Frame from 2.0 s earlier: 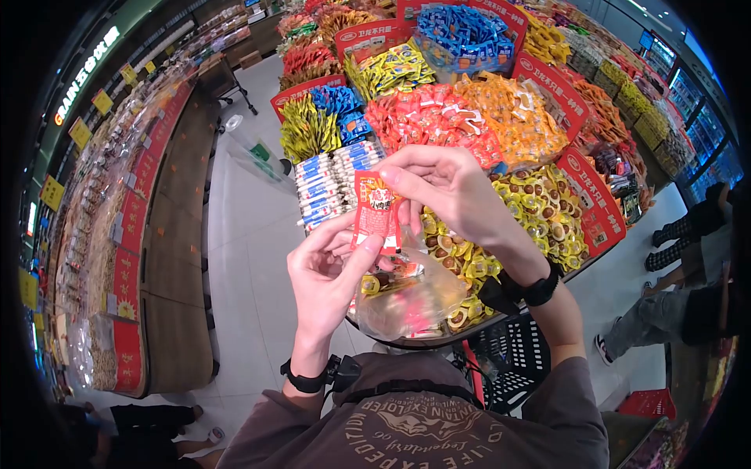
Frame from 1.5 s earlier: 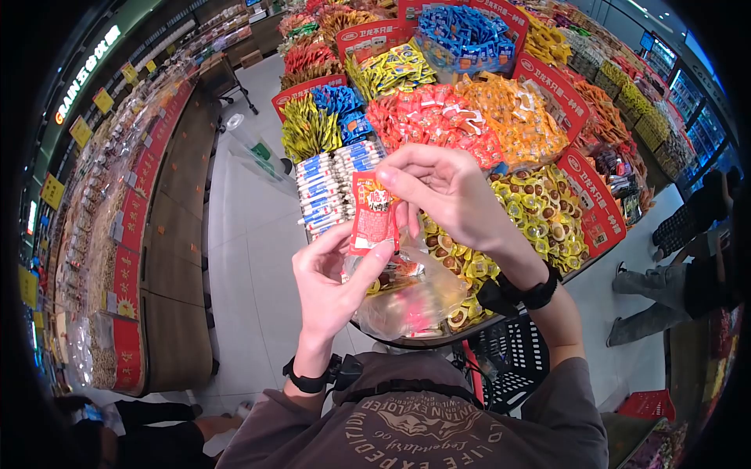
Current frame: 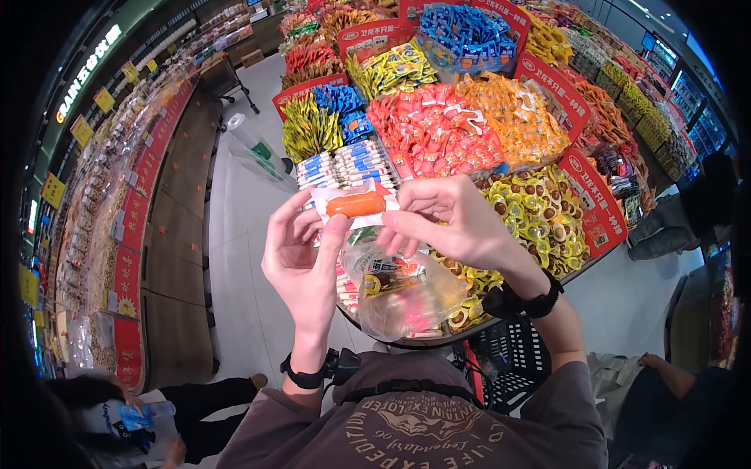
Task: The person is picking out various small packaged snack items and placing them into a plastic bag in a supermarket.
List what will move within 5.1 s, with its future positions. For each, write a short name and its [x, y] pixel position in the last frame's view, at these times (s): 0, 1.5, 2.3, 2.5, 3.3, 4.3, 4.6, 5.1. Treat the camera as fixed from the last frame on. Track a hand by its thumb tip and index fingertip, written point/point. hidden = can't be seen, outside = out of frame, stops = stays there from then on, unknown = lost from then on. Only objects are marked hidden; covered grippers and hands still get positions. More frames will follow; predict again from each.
clear plastic bag of snacks: [402, 287] [406, 296] [405, 298] [404, 299] [400, 298] [386, 268] [384, 262] [390, 258]
red mini sausage packet: [356, 205] [373, 215] [371, 227] [367, 228] [349, 223] hidden hidden hidden
left hand: [341, 216]/[310, 187] [369, 258]/[375, 240] [378, 252]/[348, 223] [381, 257]/[346, 221] [364, 250]/[335, 220] [346, 250]/[342, 248] stops
right hand: [391, 209]/[386, 218] [386, 200]/[376, 188] [382, 212]/[378, 197] [377, 213]/[373, 197] [361, 208]/[363, 189] [394, 281]/[381, 268] [404, 275]/[393, 267] [400, 273]/[389, 264]

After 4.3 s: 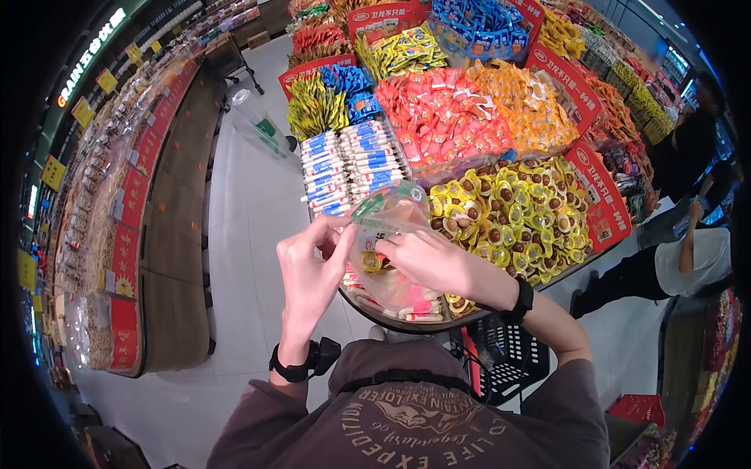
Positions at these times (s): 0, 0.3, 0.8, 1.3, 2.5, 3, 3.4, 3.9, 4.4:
clear plastic bag of snacks: [391, 244] [389, 238] [395, 234] [403, 250] [404, 255] [398, 274] stops
orange-yellow mini sausage packet: hidden hidden hidden hidden [422, 134] [364, 188] [357, 192] [356, 188] [368, 185]
left hand: [351, 223]/[347, 221] [349, 223]/[345, 222] [353, 223]/[349, 221] [353, 240]/[350, 237] [362, 247]/[357, 232] [362, 212]/[359, 193] [357, 214]/[347, 187] [355, 222]/[359, 197] [362, 216]/[339, 183]
right hand: [399, 259]/[385, 245] [408, 253]/[397, 245] [405, 251]/[394, 241] [512, 117]/[515, 111] [451, 111]/[445, 117] [381, 164]/[381, 170] [375, 173]/[375, 169] [365, 187]/[358, 172] [380, 177]/[368, 168]

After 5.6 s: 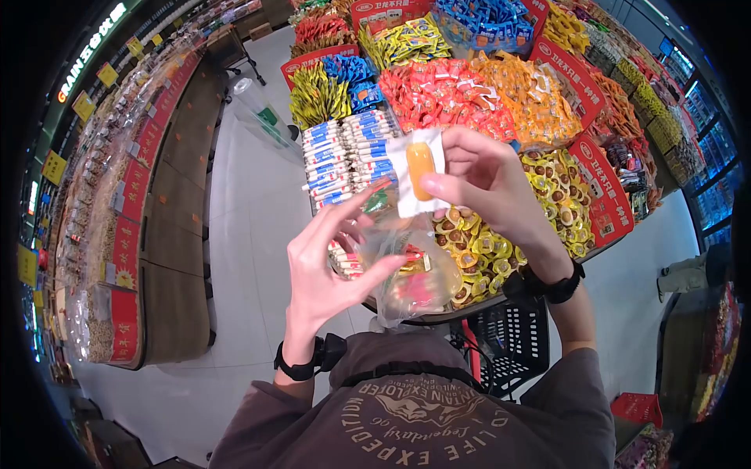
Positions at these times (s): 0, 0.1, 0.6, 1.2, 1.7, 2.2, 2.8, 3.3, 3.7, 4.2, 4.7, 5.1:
clear plastic bag of snacks: [407, 267] [404, 261] [393, 235] [389, 226] [381, 210] [410, 197] [427, 189] [426, 201] [434, 186] [437, 184] [436, 187] [438, 191]
orange-yellow mini sausage packet: [419, 172] [434, 201] hidden hidden hidden hidden hidden hidden hidden hidden hidden hidden
left hand: [396, 254]/[372, 185] [392, 270]/[379, 210] [354, 239]/[363, 212] [362, 249]/[369, 229] [323, 171]/[332, 162] [344, 127]/[342, 114] [401, 240]/[360, 163] [427, 252]/[380, 188] [426, 247]/[378, 190] [351, 238]/[340, 232] [319, 197]/[316, 197] [329, 105]/[326, 108]
right hand: [423, 181]/[419, 162] [441, 206]/[443, 186] [399, 275]/[400, 257] [394, 272]/[394, 263] [449, 222]/[443, 218] [441, 142]/[438, 139] [417, 135]/[417, 129] [423, 162]/[417, 156] [474, 135]/[486, 117] [504, 147]/[502, 141] [488, 134]/[487, 129] [506, 172]/[501, 153]

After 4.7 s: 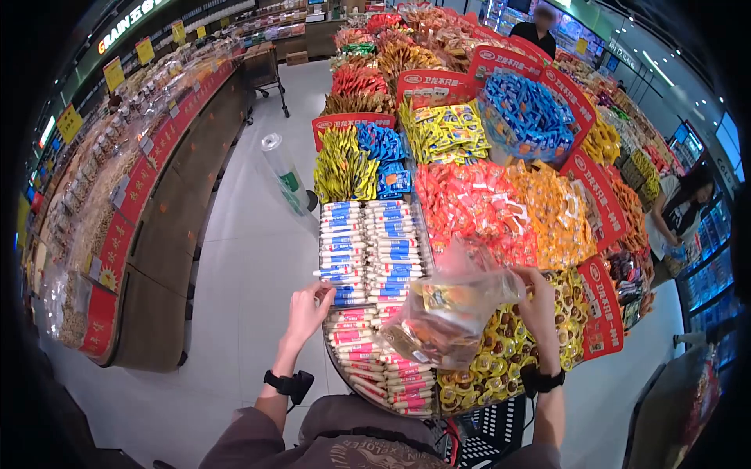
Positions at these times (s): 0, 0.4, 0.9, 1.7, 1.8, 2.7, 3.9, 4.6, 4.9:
clear plastic bag of snacks: [453, 307] [452, 305] [452, 299] [478, 291] [483, 300] [466, 323] [469, 309] [476, 308] [476, 311]
yellow and blue fish tofu pouch: hidden hidden hidden [422, 317] [432, 332] [401, 346] [415, 334] stops
left hand: [333, 291]/[330, 288] [357, 185]/[353, 186] [357, 175]/[355, 177] [391, 285]/[383, 302] [405, 303]/[397, 320] [369, 319]/[365, 329] [395, 293]/[382, 277] [389, 303]/[393, 303] [388, 308]/[388, 309]
right hand: [515, 264]/[515, 257] [521, 300]/[521, 280] [526, 298]/[527, 281] [463, 332]/[461, 319] [462, 347]/[458, 338] [426, 367]/[424, 357] [419, 341]/[417, 314] [429, 342]/[425, 344] [429, 349]/[425, 350]

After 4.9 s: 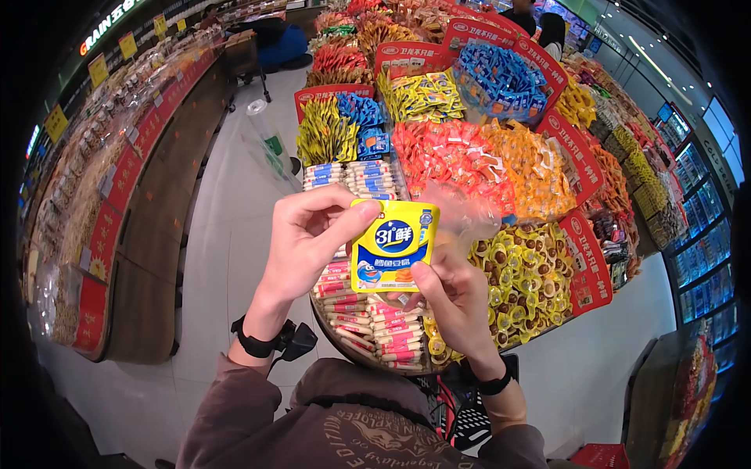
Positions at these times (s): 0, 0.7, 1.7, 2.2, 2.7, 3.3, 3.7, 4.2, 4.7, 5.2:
clear plastic bag of snacks: [455, 225] [444, 228] [438, 236] [435, 242] [443, 237] [444, 236] [445, 235] [428, 233] [452, 234] [448, 230]
yellow and blue fish tofu pouch: [393, 246] [377, 259] [363, 267] [359, 267] [371, 254] [371, 254] [374, 253] [359, 230] [392, 231] [380, 245]
left hand: [369, 209]/[369, 217] [356, 209]/[350, 230] [328, 204]/[340, 227] [324, 210]/[337, 231] [349, 260]/[352, 255] [343, 262]/[344, 260] [345, 262]/[343, 260] [345, 237]/[337, 242] [363, 254]/[366, 236] [347, 246]/[351, 231]
right hand: [412, 264]/[408, 271] [407, 273]/[400, 280] [388, 287]/[393, 298] [388, 289]/[387, 297] [397, 277]/[391, 280] [393, 279]/[387, 281] [393, 278]/[391, 279] [388, 261]/[399, 237] [396, 253]/[384, 232] [400, 254]/[385, 235]

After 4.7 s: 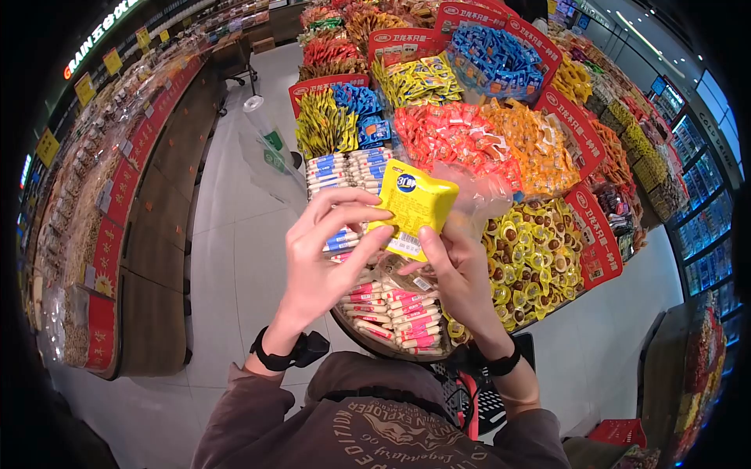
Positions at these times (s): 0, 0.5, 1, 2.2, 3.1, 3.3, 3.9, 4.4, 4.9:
clear plastic bag of snacks: [472, 209] [469, 204] [462, 201] [464, 209] [453, 215] [464, 211] [463, 214] [461, 217] [450, 239]
yellow and blue fish tofu pouch: [412, 210] [402, 225] [395, 226] [396, 226] [401, 229] [416, 243] [412, 245] [425, 259] [543, 168]
left hand: [385, 235]/[387, 216] [368, 229]/[370, 213] [363, 225]/[364, 211] [361, 228]/[363, 215] [389, 251]/[382, 224] [396, 255]/[395, 226] [380, 246]/[376, 233] [397, 248]/[397, 231] [457, 175]/[462, 165]
right hand: [419, 232]/[403, 212] [424, 232]/[405, 215] [418, 236]/[407, 208] [426, 237]/[424, 212] [390, 255]/[400, 209] [417, 240]/[410, 223] [422, 245]/[424, 235] [430, 259]/[432, 248] [561, 177]/[566, 168]

